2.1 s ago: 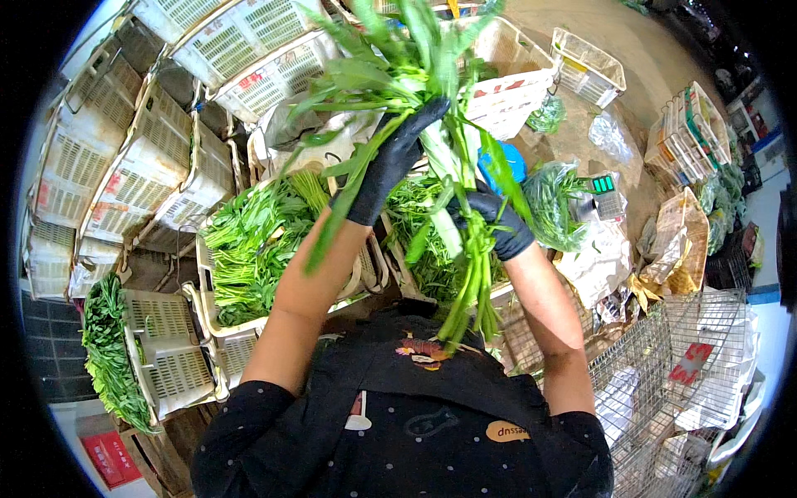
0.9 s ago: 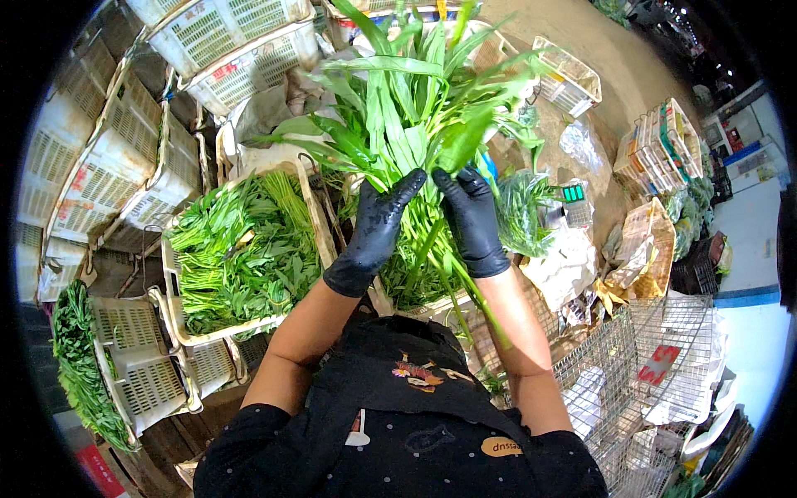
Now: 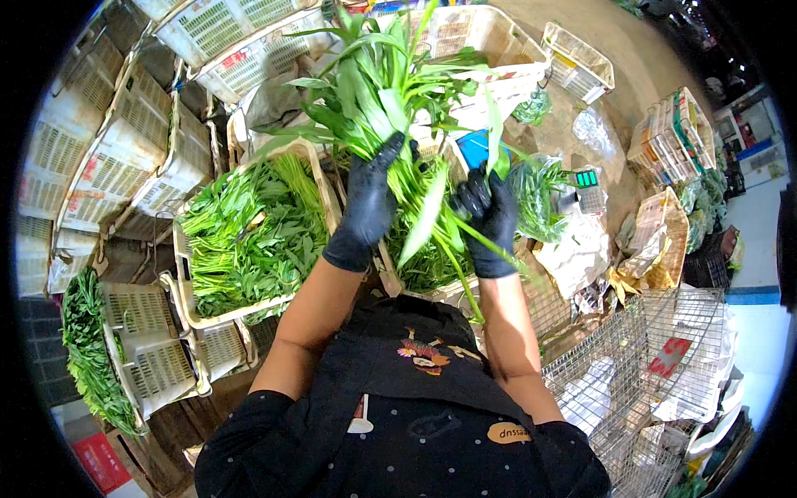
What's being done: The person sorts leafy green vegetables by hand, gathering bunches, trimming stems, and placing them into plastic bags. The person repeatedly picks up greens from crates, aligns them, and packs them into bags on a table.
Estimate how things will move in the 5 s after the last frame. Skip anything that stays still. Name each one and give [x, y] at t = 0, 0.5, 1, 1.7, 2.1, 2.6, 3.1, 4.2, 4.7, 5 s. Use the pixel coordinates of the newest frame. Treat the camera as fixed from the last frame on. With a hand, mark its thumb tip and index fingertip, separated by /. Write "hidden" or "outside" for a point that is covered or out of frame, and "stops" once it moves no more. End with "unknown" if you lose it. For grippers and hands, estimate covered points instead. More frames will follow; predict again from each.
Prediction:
bunch of water spinach: [392, 131] [400, 121] [356, 124] [354, 111] [388, 112] [410, 113] [420, 144] [373, 133] [451, 154] [512, 213]
left hand: [401, 149]/[404, 132] [414, 162]/[405, 112] [364, 138]/[359, 109] [374, 147]/[368, 122] [396, 157]/[404, 127] [429, 164]/[422, 129] [432, 191]/[437, 151] [396, 161]/[394, 136] [433, 202]/[444, 168] [431, 248]/[449, 226]
right hand: [493, 181]/[482, 174] [439, 177]/[447, 148] [471, 199]/[473, 178] [494, 153]/[492, 144] [443, 158]/[441, 138] [431, 145]/[444, 118] [460, 157]/[467, 147] [428, 225]/[436, 164] [456, 236]/[453, 212] [510, 222]/[498, 219]

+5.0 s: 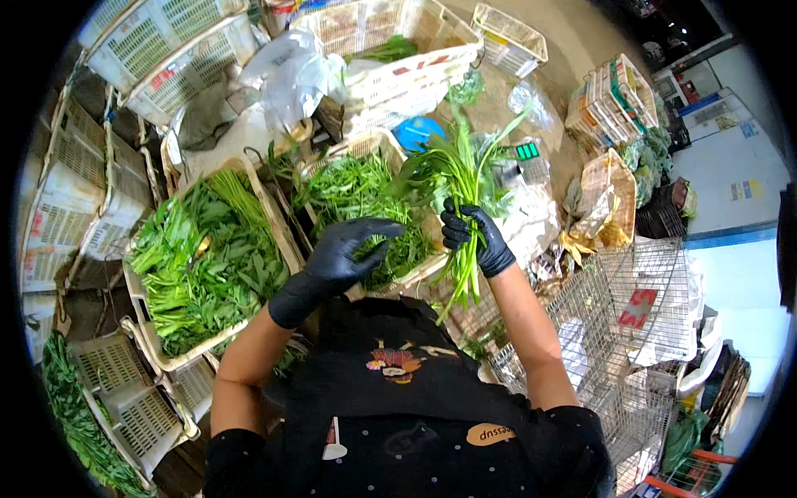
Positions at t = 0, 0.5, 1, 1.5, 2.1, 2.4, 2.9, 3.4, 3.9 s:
bunch of water spinach: [464, 199] [382, 206] [333, 300] [277, 379] [294, 301] [344, 256] [377, 246] [343, 222] [261, 324]
knife with yellow handle: [199, 250] [199, 250] [199, 250] [189, 260] [244, 224] [375, 227] [404, 220] [312, 213] [215, 208]
left hand: [388, 248]/[403, 224] [410, 213]/[429, 196] [379, 293]/[375, 262] [289, 376]/[272, 369] [305, 296]/[299, 291] [360, 248]/[343, 241] [388, 239]/[376, 230] [357, 244]/[358, 224] [191, 331]/[195, 320]
right hand: [464, 209]/[451, 207] [456, 249]/[440, 226] [405, 259]/[384, 239] [212, 245]/[214, 242] [288, 229]/[283, 209] [398, 245]/[397, 229] [412, 237]/[413, 232] [410, 256]/[412, 255] [241, 213]/[235, 192]

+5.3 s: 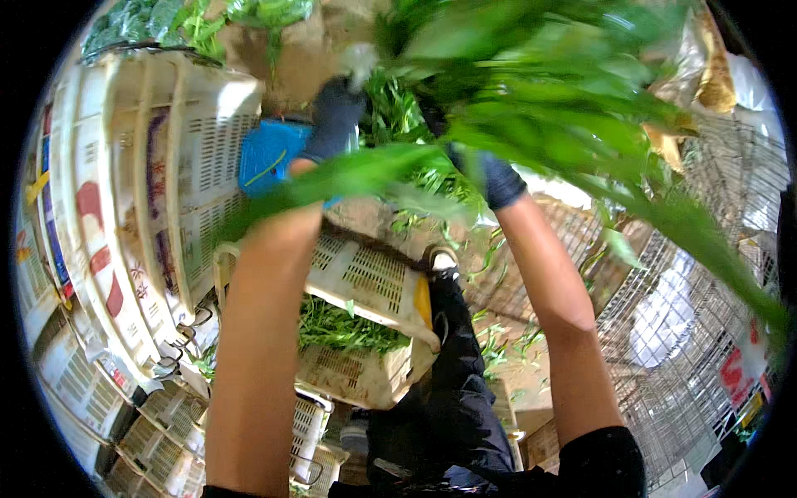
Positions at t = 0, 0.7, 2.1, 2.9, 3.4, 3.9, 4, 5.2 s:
bunch of water spinach: [536, 87] [434, 166] hidden hidden hidden hidden hidden hidden
knife with yellow handle: hidden hidden [238, 475] [236, 454] [253, 482] [268, 484] [275, 488] [258, 488]
banded bunch of water spinach: [256, 445] [256, 445] [256, 445] [256, 445] [256, 445] [260, 447] [253, 452] [263, 462]
clear plastic bag of greens: [405, 131] [423, 162] [400, 200] stops
left hand: [368, 103]/[346, 90] [338, 165]/[343, 159] outside [257, 470]/[251, 465] [208, 410]/[204, 402] [212, 406]/[202, 401] [215, 420]/[206, 415] outside/[297, 497]
right hand: [444, 136]/[436, 120] [369, 175]/[377, 132] outside/[314, 489] [243, 438]/[235, 433] [276, 471]/[274, 465] [299, 480]/[295, 472] [305, 482]/[302, 475] [279, 476]/[276, 468]

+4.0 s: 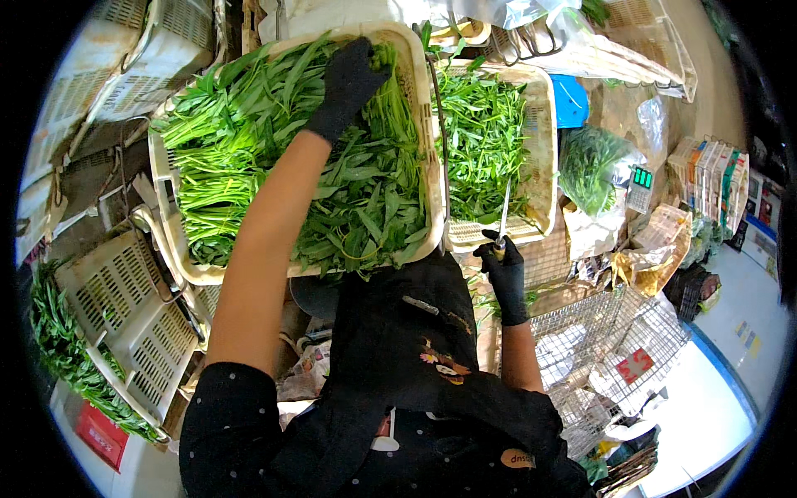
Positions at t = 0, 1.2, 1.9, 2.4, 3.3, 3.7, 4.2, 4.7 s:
knife with yellow handle: [503, 224] [480, 204] [566, 240] [511, 302] [509, 269] [503, 241] [511, 257] [519, 275]
banded bunch of water spinach: [384, 156] [422, 178] [363, 200] [416, 213] [424, 214] [439, 210] [430, 184] [417, 185]
left hand: [387, 70]/[367, 50] [392, 302]/[380, 283] [456, 276]/[469, 255] [477, 258]/[490, 225] [478, 254]/[486, 210] [502, 238]/[506, 207] [484, 265]/[490, 221] [470, 270]/[490, 233]
right hand: [481, 250]/[483, 238] [463, 217]/[451, 204] [530, 252]/[522, 243] [481, 315]/[490, 299] [493, 267]/[494, 264] [486, 254]/[485, 246] [491, 278]/[490, 272] [504, 288]/[503, 274]

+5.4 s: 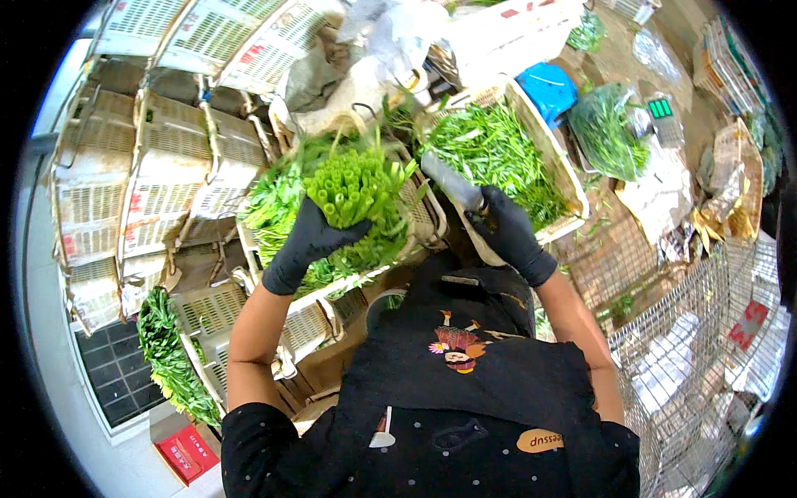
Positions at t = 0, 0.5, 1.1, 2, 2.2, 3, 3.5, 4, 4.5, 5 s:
knife with yellow handle: [458, 188] [443, 168] [448, 171] [465, 210] [461, 235] [451, 221] [471, 207] [442, 207] [423, 215] [420, 213]
banded bunch of water spinach: [342, 205] [384, 187] [385, 188] [323, 200] [354, 208] [370, 232] [370, 195] [371, 199] [383, 203] [383, 204]
left hand: [374, 229]/[366, 183] [421, 253]/[408, 188] [420, 254]/[421, 195] [353, 285]/[373, 261] [389, 278]/[399, 264] [420, 270]/[406, 251] [435, 220]/[427, 192] [409, 220]/[401, 196] [411, 198]/[403, 183] [411, 201]/[405, 183]
right hand: [473, 219]/[480, 194] [499, 194]/[486, 174] [489, 202]/[484, 174] [482, 249]/[486, 226] [473, 261]/[476, 245] [449, 247]/[453, 232] [460, 220]/[466, 209] [432, 222]/[437, 218] [413, 226]/[418, 229] [410, 222]/[415, 229]

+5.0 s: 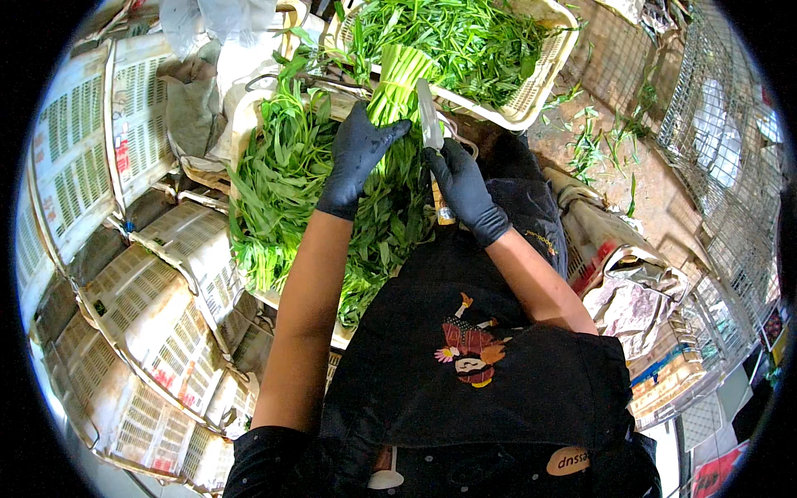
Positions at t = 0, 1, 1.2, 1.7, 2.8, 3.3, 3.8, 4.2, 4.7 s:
knife with yellow handle: [431, 133] [420, 135] [419, 135] [489, 129] [507, 63] [379, 67] [362, 10] outside [332, 87]
banded bunch of water spinach: [374, 156] [373, 158] [373, 159] [379, 157] [347, 182] stops
right hand: [429, 154]/[438, 155] [413, 148]/[415, 145] [409, 152]/[413, 149] [478, 161]/[482, 140] [488, 83]/[475, 63] [417, 76]/[389, 56] [411, 39]/[398, 25] outside [356, 109]/[353, 97]

